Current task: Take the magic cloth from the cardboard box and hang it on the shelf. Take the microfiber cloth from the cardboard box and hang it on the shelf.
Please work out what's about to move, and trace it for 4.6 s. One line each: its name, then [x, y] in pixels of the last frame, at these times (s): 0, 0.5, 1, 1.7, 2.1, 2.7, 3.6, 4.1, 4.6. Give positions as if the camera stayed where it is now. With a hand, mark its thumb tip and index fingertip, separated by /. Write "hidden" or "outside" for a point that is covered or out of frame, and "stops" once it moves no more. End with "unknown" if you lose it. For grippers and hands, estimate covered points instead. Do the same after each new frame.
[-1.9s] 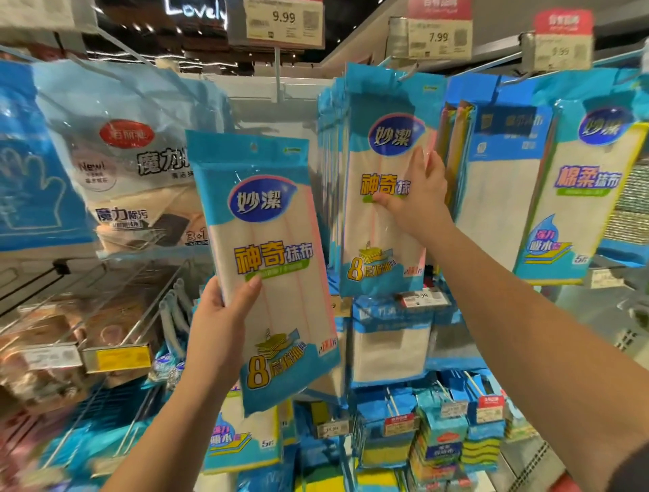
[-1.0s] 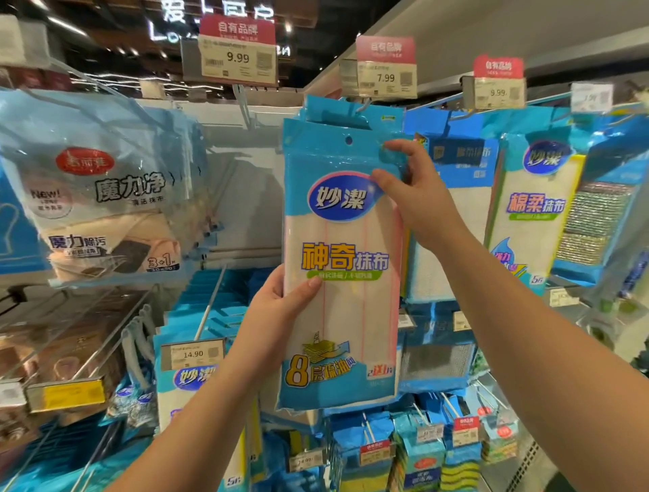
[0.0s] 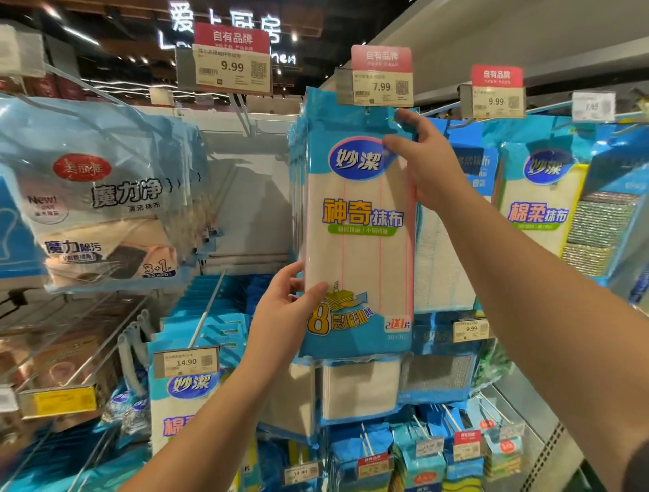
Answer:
left hand: [324, 281]/[311, 262] [323, 283]/[307, 279] [328, 282]/[313, 291] outside unknown
right hand: [383, 139]/[394, 117] [360, 166]/[387, 138] [353, 202]/[387, 173] outside unknown

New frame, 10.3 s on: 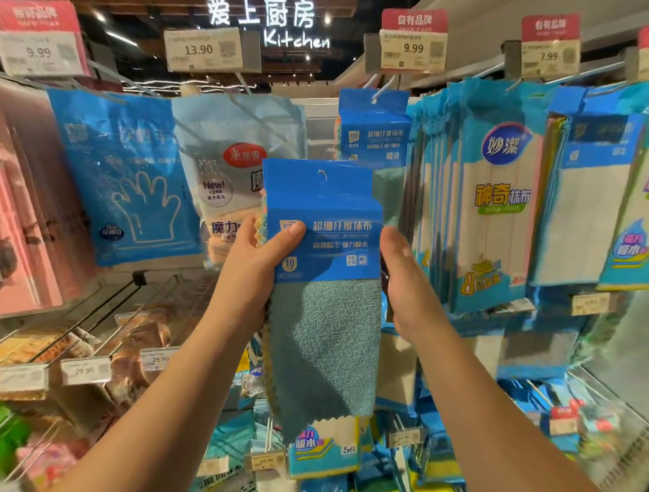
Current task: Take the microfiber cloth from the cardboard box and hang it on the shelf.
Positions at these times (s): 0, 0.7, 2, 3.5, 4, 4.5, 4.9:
microfiber cloth pack with blue header: [324, 294] [381, 275] [401, 186] [386, 160] [376, 106] hidden hidden
microfiber cloth pack with blue header: hidden [291, 259] [314, 263] [332, 251] [370, 234] [395, 176] [391, 181]
left hand: [304, 232]/[292, 216] [267, 201]/[277, 206] [268, 195]/[283, 194] [294, 185]/[309, 187] [333, 161]/[346, 174] [361, 128]/[361, 143] [358, 130]/[357, 146]
right hand: [375, 221]/[357, 227] [416, 219]/[412, 210] [417, 116]/[413, 116] [392, 140]/[411, 138] [404, 182]/[402, 173] [431, 126]/[424, 123] [422, 128]/[416, 128]

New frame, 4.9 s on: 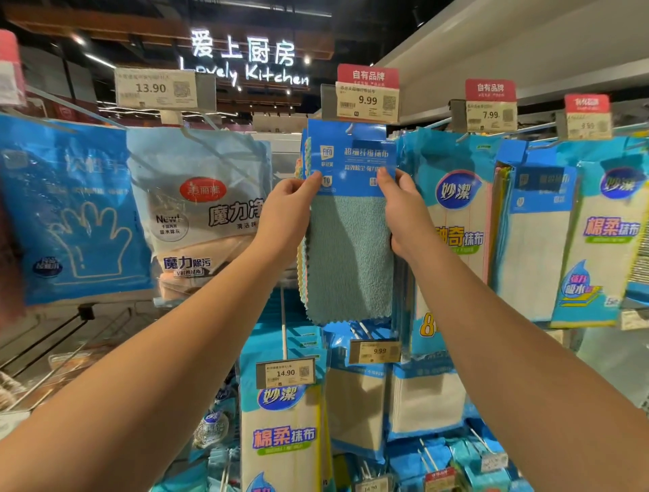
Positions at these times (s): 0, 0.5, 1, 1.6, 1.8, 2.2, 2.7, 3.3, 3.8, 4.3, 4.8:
microfiber cloth pack with blue header: [350, 221] [335, 214] stops
left hand: [316, 171]/[317, 185] [307, 177]/[305, 191] [286, 254]/[286, 266] outside unknown
right hand: [379, 171]/[376, 171] [359, 176]/[361, 177] [341, 248]/[355, 245] outside unknown

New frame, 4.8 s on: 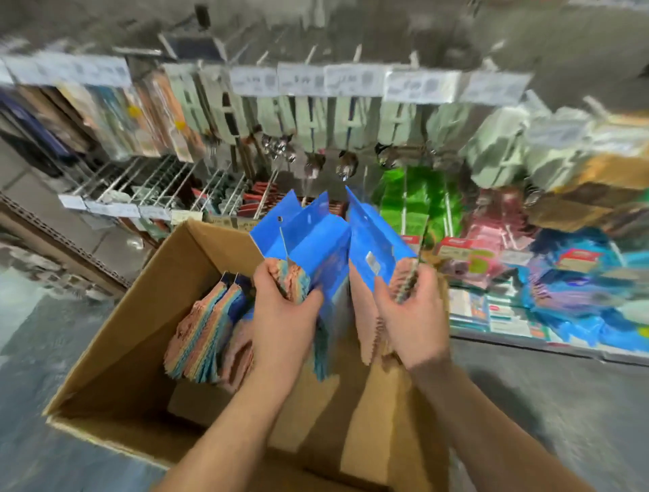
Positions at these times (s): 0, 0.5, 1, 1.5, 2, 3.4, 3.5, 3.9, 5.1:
microfiber cloth pack with blue header: [377, 276] outside hidden hidden hidden outside outside outside hidden
microfiber cloth pack with blue header: [316, 289] outside hidden hidden hidden hidden hidden hidden outside
microfiber cloth pack with blue header: [281, 274] outside hidden hidden hidden hidden hidden hidden hidden
left hand: [317, 288]/[285, 263] outside unknown
right hand: [374, 281]/[396, 274] outside unknown

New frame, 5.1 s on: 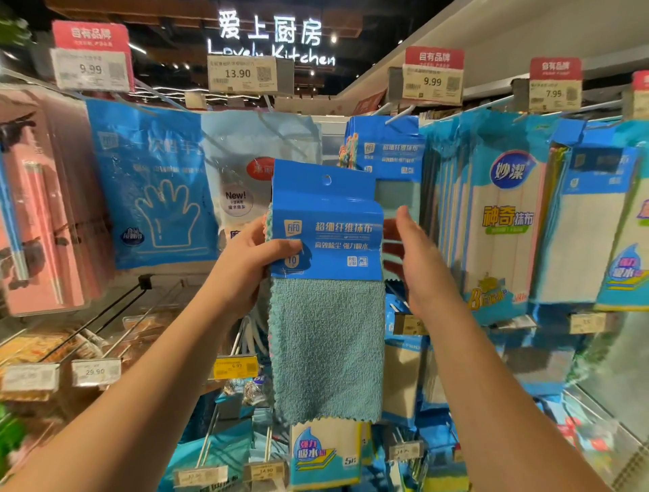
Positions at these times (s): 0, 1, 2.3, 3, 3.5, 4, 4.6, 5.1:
microfiber cloth pack with blue header: [328, 292] [414, 267] [397, 197] [397, 186] [399, 139] hidden hidden hidden
microfiber cloth pack with blue header: hidden [315, 285] [323, 285] [349, 273] [390, 268] [415, 206] [395, 199] [383, 196]
left hand: [301, 251]/[305, 225] [293, 218]/[298, 213] [285, 204]/[300, 207] [318, 195]/[328, 197] [366, 197]/[372, 194] [390, 146]/[384, 161] [373, 144]/[367, 159] [364, 148]/[354, 163]
right hand: [395, 205]/[371, 224] [445, 213]/[446, 205] [409, 149]/[419, 151] [404, 163]/[420, 161] [428, 209]/[418, 204] [454, 150]/[447, 145] [426, 141]/[422, 147] [413, 147]/[416, 153]

